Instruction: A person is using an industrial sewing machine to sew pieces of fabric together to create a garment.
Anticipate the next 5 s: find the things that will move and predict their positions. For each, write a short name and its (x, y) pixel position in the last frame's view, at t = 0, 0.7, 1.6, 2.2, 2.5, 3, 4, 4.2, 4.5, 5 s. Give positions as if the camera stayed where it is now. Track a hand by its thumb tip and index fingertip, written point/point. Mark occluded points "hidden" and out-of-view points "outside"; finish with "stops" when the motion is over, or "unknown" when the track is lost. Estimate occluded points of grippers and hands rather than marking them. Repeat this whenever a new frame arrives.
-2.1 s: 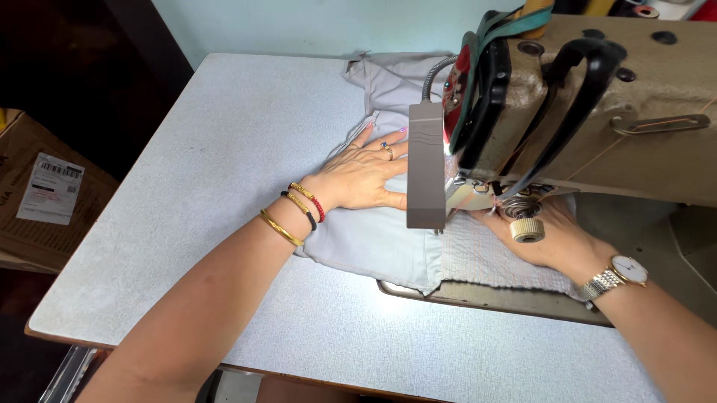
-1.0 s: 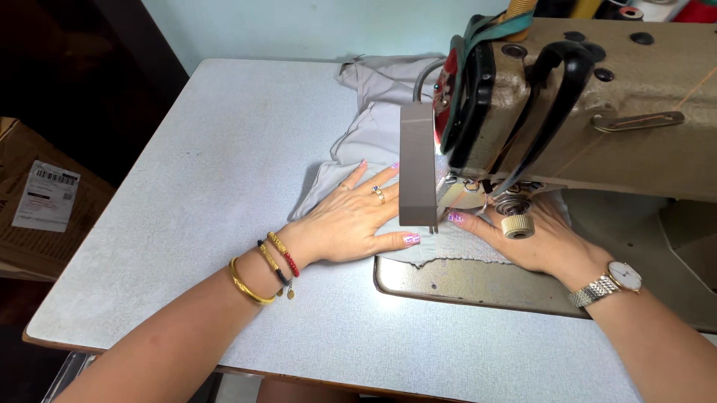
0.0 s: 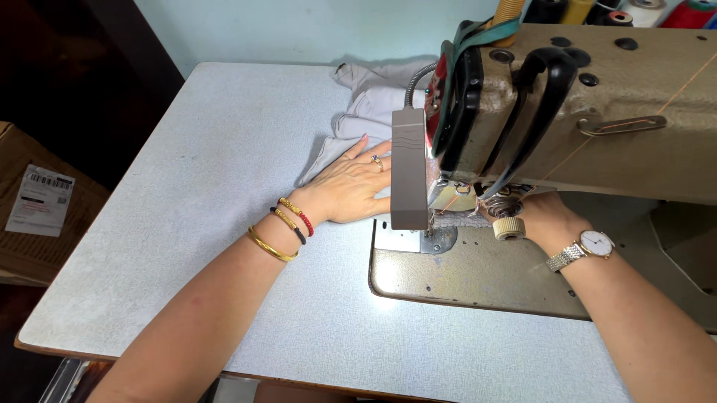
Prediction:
light gray smocked garment: (383, 137) (385, 130) (338, 324) (407, 338) (420, 344) (424, 337) (421, 313) (421, 307) (422, 313) (427, 312)
left hand: (414, 201)/(420, 167) (420, 149)/(414, 134) (377, 299)/(333, 293) (416, 315)/(420, 252) (433, 318)/(422, 254) (439, 303)/(417, 234) (438, 249)/(434, 189) (438, 244)/(442, 201) (426, 266)/(403, 233) (434, 298)/(410, 225)
right hand: (460, 193)/(476, 183) (483, 200)/(503, 220) (468, 314)/(464, 293) (441, 319)/(454, 251) (453, 322)/(456, 249) (467, 300)/(459, 235) (471, 251)/(466, 211) (469, 238)/(465, 199) (462, 248)/(461, 212) (457, 289)/(456, 232)

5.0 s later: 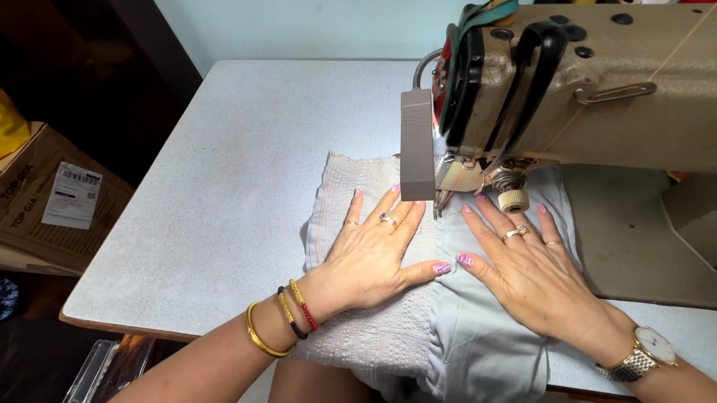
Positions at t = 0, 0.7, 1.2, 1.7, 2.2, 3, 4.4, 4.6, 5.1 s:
light gray smocked garment: (437, 285) (437, 278) (437, 268) (437, 278) (437, 273) (435, 266) (437, 264) (438, 263) (439, 251)
left hand: (444, 269)/(421, 204) (444, 245)/(429, 187) (447, 216)/(433, 168) (443, 257)/(423, 204) (449, 255)/(427, 192) (448, 234)/(431, 177) (444, 259)/(434, 192) (443, 251)/(430, 200) (444, 233)/(441, 174)
right hand: (466, 265)/(465, 211) (470, 232)/(464, 190) (455, 194)/(471, 194) (460, 238)/(460, 200) (470, 227)/(460, 198) (454, 197)/(454, 190) (472, 242)/(461, 199) (470, 228)/(459, 185) (472, 207)/(465, 197)

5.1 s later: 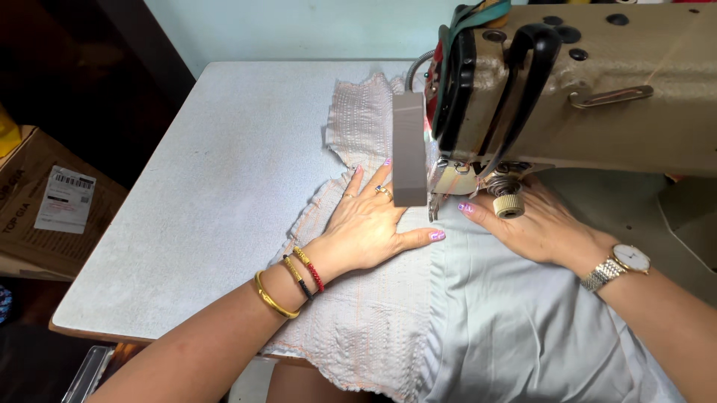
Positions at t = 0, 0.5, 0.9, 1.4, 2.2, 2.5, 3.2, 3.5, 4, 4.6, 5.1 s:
light gray smocked garment: (435, 255) (441, 248) (439, 245) (439, 239) (440, 220) (439, 219) (438, 210) (437, 201) (429, 183) (425, 166) (392, 142)
left hand: (439, 237)/(436, 176) (443, 236)/(426, 172) (438, 267)/(424, 205) (442, 263)/(428, 206) (440, 233)/(442, 177) (439, 241)/(426, 201) (432, 257)/(432, 194) (432, 245)/(435, 191) (436, 235)/(433, 177) (438, 231)/(430, 166) (429, 211)/(425, 160)
right hand: (468, 210)/(461, 200) (464, 189)/(475, 183) (458, 265)/(456, 214) (469, 251)/(459, 204) (467, 208)/(455, 184) (454, 230)/(457, 200) (462, 243)/(456, 200) (462, 232)/(457, 192) (446, 199)/(463, 205) (456, 183)/(473, 188) (470, 170)/(479, 157)

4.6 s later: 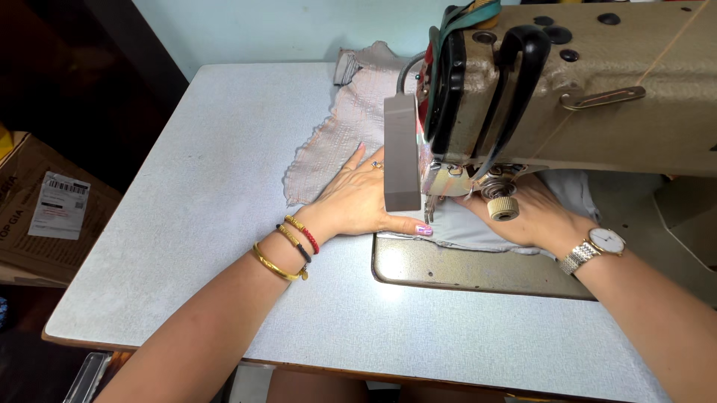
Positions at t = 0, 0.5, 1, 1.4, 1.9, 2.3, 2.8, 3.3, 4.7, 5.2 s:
light gray smocked garment: (420, 168) (387, 143) (377, 139) (318, 215) (384, 303) (414, 317) (441, 319) (447, 310) (440, 277) (439, 279)
left hand: (433, 233)/(425, 167) (425, 213)/(420, 161) (384, 165)/(367, 135) (374, 265)/(329, 271) (404, 271)/(386, 248) (420, 279)/(418, 228) (440, 283)/(414, 226) (432, 272)/(412, 213) (417, 207)/(424, 158) (431, 283)/(416, 217)
right hand: (451, 185)/(469, 189) (465, 171)/(475, 157) (490, 181)/(493, 154) (441, 236)/(458, 223) (477, 286)/(516, 219) (437, 305)/(460, 243) (472, 291)/(465, 231) (475, 277)/(464, 218) (466, 211)/(467, 183) (466, 274)/(467, 217)

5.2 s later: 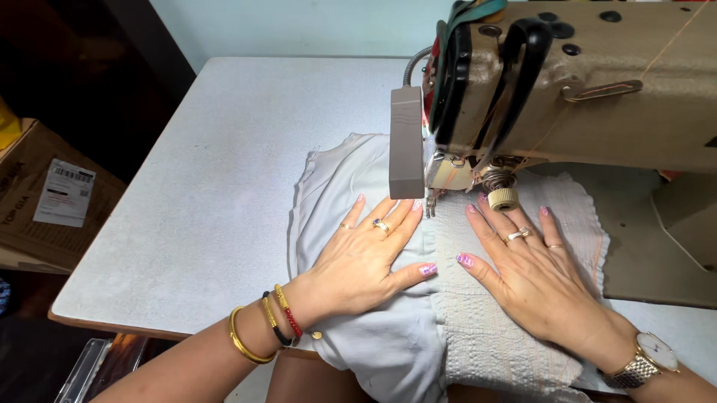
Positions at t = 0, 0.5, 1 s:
light gray smocked garment: (439, 269) (438, 262) (438, 252)
left hand: (432, 271)/(418, 208) (426, 254)/(420, 199) (423, 232)/(431, 174)
right hand: (466, 265)/(469, 210) (465, 247)/(468, 195) (463, 221)/(466, 191)

